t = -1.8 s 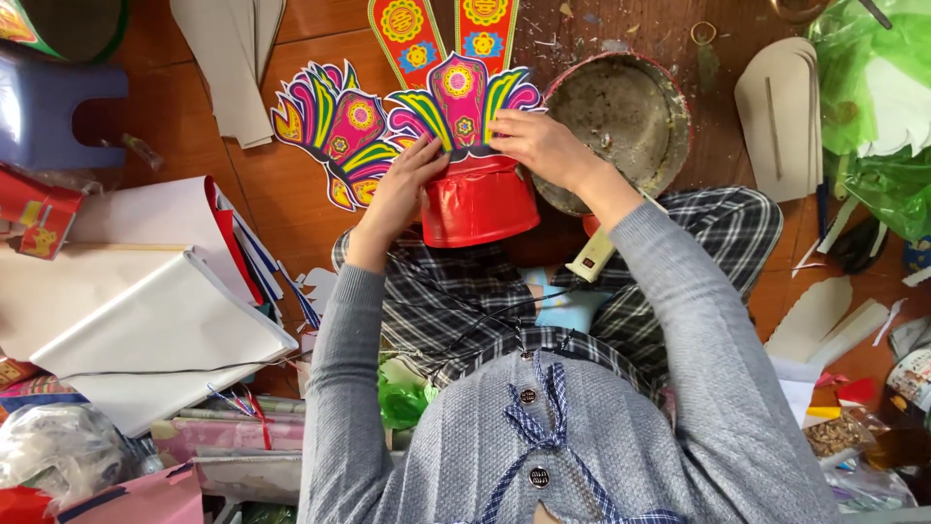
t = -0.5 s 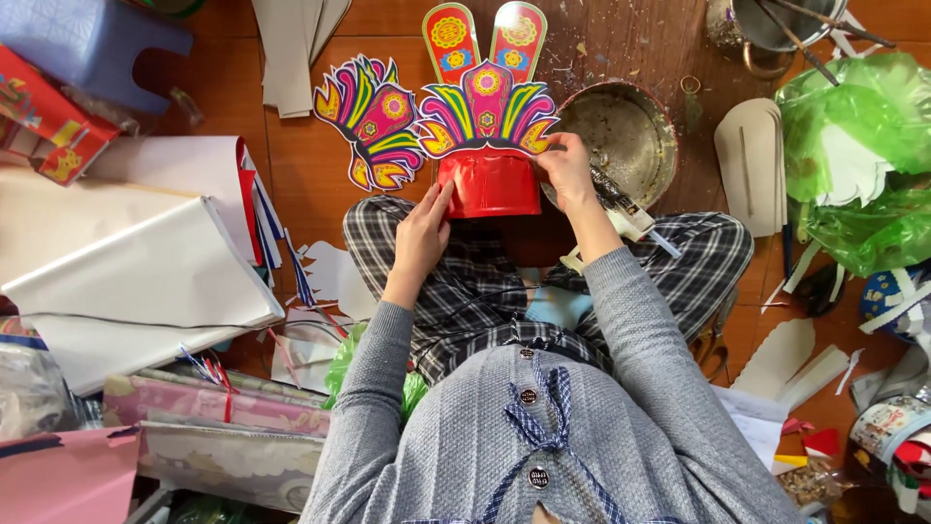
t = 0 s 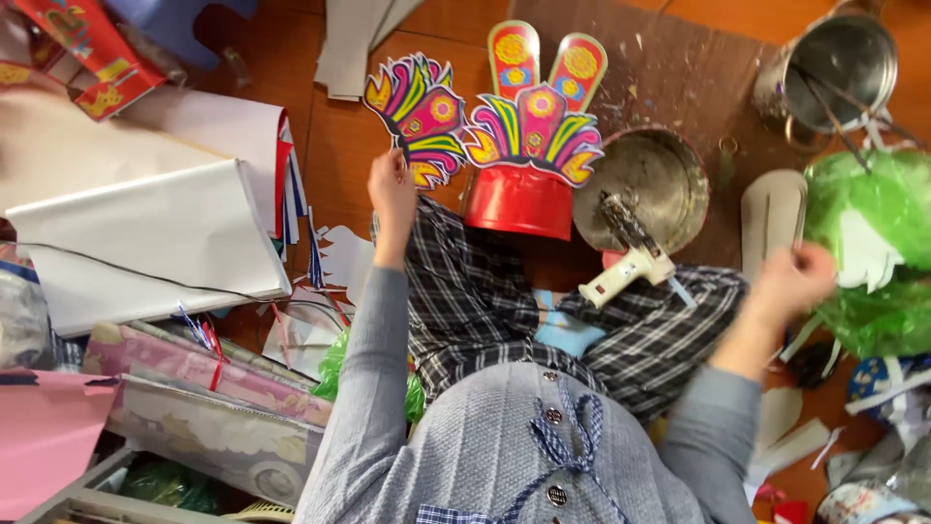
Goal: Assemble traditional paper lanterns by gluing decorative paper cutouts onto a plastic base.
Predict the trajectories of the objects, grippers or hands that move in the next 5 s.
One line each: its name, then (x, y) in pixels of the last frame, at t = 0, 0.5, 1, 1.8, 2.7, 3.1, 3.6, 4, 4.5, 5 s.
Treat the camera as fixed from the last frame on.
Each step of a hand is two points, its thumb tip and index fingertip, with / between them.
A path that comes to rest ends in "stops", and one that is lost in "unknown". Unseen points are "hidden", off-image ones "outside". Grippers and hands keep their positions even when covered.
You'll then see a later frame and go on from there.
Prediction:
stack of colorful floral cutouts: (417, 119) (430, 121) (413, 111) (429, 142) (427, 129) (425, 116) (409, 104) stops
colorful floral paper cutout: hidden hidden hidden hidden (547, 139) (653, 148) (547, 263) (543, 220) (509, 155) (464, 135)
cream hot glue gun: (634, 255) (634, 255) (634, 255) (634, 255) (634, 255) (634, 255) (634, 255) (634, 255) (634, 255) (651, 224)
left hand: (406, 171)/(400, 152) (425, 133)/(389, 129) (390, 124)/(384, 122) (397, 152)/(389, 131) (421, 145)/(414, 121) (418, 132)/(406, 112) (484, 174)/(512, 178) (501, 213)/(512, 197) (462, 167)/(459, 161) (420, 169)/(420, 166)
right hand: (787, 252)/(795, 244) (749, 353)/(756, 348) (698, 249)/(710, 230) (594, 188)/(597, 195) (567, 166)/(566, 184) (665, 196)/(672, 192) (578, 240)/(586, 239) (612, 218)/(614, 169) (605, 265)/(610, 263) (618, 229)/(616, 216)

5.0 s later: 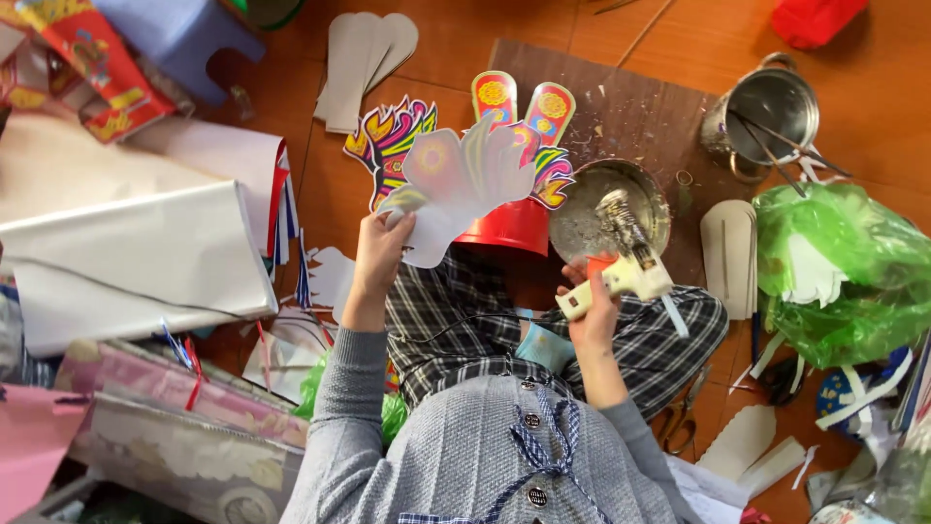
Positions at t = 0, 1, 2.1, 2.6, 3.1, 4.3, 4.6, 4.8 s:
colorful floral paper cutout: (458, 182) (487, 159) (487, 172) (522, 146) (496, 151) (526, 200) stops
cream hot glue gun: (628, 262) (545, 273) (646, 262) (629, 261) stops
left hand: (417, 211)/(418, 209) (440, 199)/(447, 193) (436, 203)/(432, 197) (482, 197)/(494, 187) (451, 186)/(437, 160) (469, 209)/(463, 217) (471, 218)/(463, 223) (469, 217)/(456, 187)
right hand: (600, 267)/(597, 256) (514, 304)/(522, 291) (620, 264)/(608, 264) (558, 243)/(556, 235) (560, 176)/(564, 175) (570, 222)/(579, 216) (563, 229)/(579, 212) (559, 230)/(557, 217)

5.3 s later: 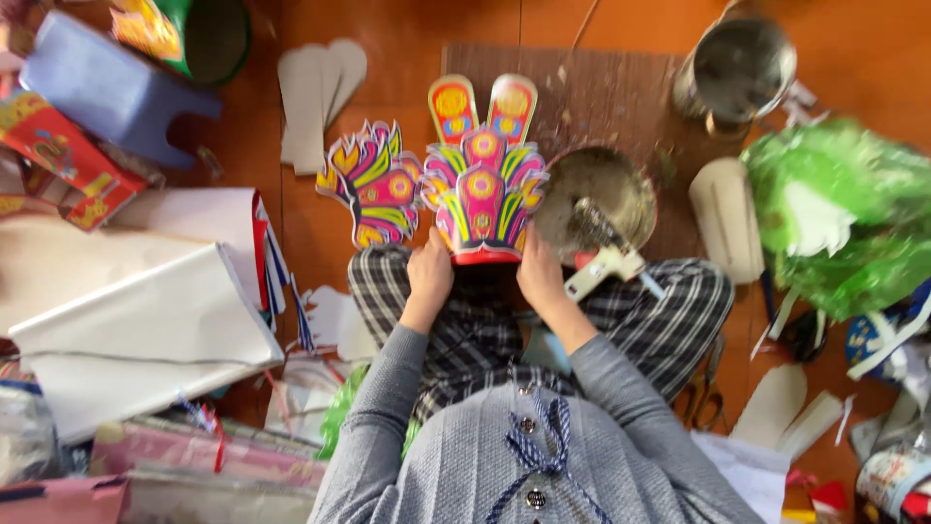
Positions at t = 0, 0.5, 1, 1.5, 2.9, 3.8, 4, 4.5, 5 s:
red paper crown with two tabs and floral cutout: (483, 172) (473, 121) (477, 52) outside outside hidden hidden hidden hidden
colorful floral paper cutout: (483, 208) (465, 209) (489, 155) outside hidden hidden hidden hidden hidden
plain glossy red base: hidden outside outside outside outside (471, 180) (482, 187) (480, 194) (501, 197)
left hand: (437, 254)/(431, 228) (439, 235)/(406, 203) (460, 189)/(430, 156) (479, 141)/(474, 147) (471, 122)/(468, 129) (416, 231)/(407, 203) (442, 261)/(442, 218) (441, 265)/(427, 211) (462, 255)/(443, 213)
right hand: (530, 263)/(531, 221) (554, 211)/(548, 196) (512, 206)/(508, 215) outside outside (501, 226)/(504, 229) (501, 258)/(495, 260) (719, 226)/(763, 209) (729, 213)/(752, 197)

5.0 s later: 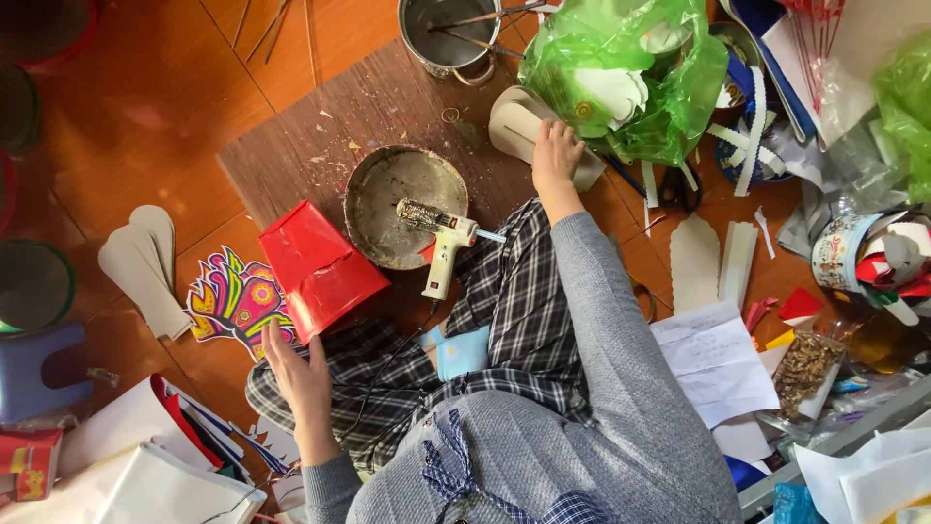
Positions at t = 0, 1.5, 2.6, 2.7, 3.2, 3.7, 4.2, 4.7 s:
cream hot glue gun: (449, 233) (449, 233) (449, 233) (449, 233) (449, 233) (451, 242) (375, 341) (398, 326)
plain glossy red base: (320, 271) (309, 290) stops
red patterned tab with gray back: hidden (390, 345) (311, 338) (330, 341) (337, 356) (297, 372) (268, 408) (257, 425)
red patterned tab with gray back: hidden (471, 237) (429, 202) (391, 228) (305, 311) (249, 338) (218, 369) (207, 391)
left hand: (316, 339)/(273, 320) (380, 328)/(389, 315) (309, 336)/(325, 335) (331, 333)/(336, 329) (301, 330)/(303, 330) (252, 368)/(248, 356) (235, 401)/(233, 383) (221, 419)/(224, 407)
right hand: (542, 143)/(549, 120) (479, 206)/(491, 189) (425, 274)/(436, 232) (402, 289)/(397, 241) (458, 286)/(472, 312) (427, 254)/(421, 253) (379, 396)/(351, 356) (395, 367)/(394, 356)

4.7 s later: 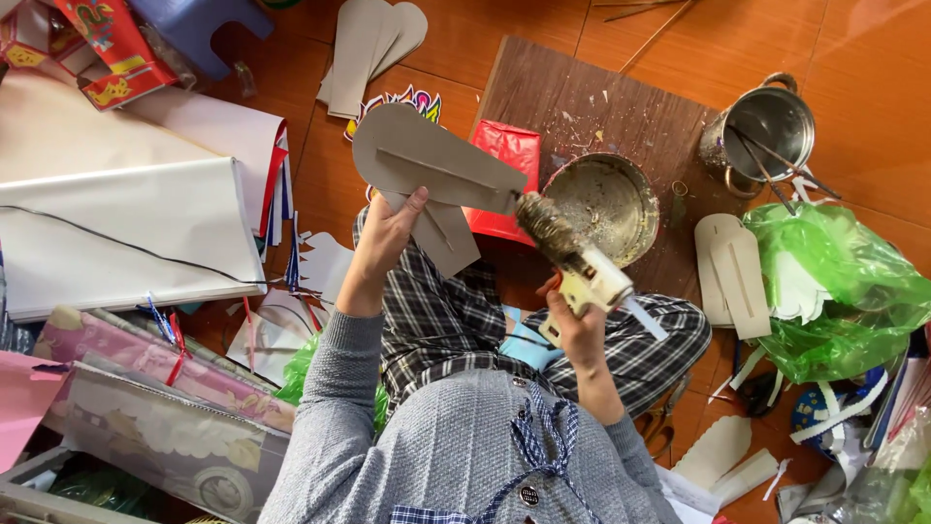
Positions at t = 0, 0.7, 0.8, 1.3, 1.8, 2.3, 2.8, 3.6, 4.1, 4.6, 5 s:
cream hot glue gun: (579, 262) (560, 272) (558, 270) (528, 283) (556, 272) (559, 276) (616, 273) (629, 272) stops
red patterned tab with gray back: (436, 223) (429, 213) (425, 210) (427, 207) (429, 201) (433, 194) (453, 191) (503, 186) (521, 106) (502, 116) (500, 125)
red patterned tab with gray back: (438, 163) (439, 160) (438, 158) (437, 151) (422, 139) (412, 136) (442, 140) (531, 166) (559, 110) (568, 124) (550, 141)
left hand: (424, 192)/(430, 186) (428, 186)/(437, 188) (427, 188)/(434, 188) (432, 169)/(436, 190) (416, 164)/(423, 173) (406, 166)/(401, 149) (431, 167)/(425, 150) (518, 197)/(519, 188) (522, 129)/(518, 100) (505, 123)/(497, 130) (504, 130)/(498, 133)
right hand: (546, 287)/(548, 278) (531, 303)/(532, 289) (532, 298)/(530, 287) (513, 317)/(512, 303) (527, 299)/(529, 292) (533, 304)/(535, 294) (591, 282)/(606, 308) (523, 236)/(534, 187) (569, 136)/(563, 118) (562, 126)/(569, 124) (546, 140)/(550, 139)

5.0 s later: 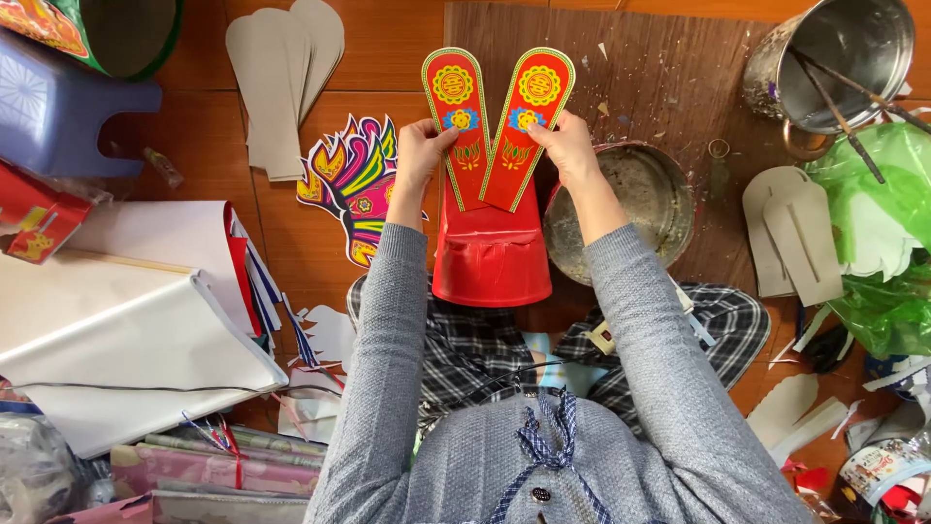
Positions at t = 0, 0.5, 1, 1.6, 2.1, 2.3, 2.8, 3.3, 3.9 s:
left hand: (464, 133)/(459, 138) (463, 135)/(459, 138) (484, 196)/(502, 189) (451, 163)/(458, 142) (466, 134)/(441, 96) (468, 135)/(441, 94) (490, 163)/(447, 108) (470, 197)/(434, 155) (369, 177)/(362, 174)
right hand: (522, 125)/(528, 117) (522, 128)/(528, 116) (520, 132)/(529, 121) (498, 197)/(491, 179) (497, 203)/(498, 165) (498, 200)/(498, 160) (503, 175)/(497, 143) (509, 164)/(498, 132) (575, 267)/(584, 256)

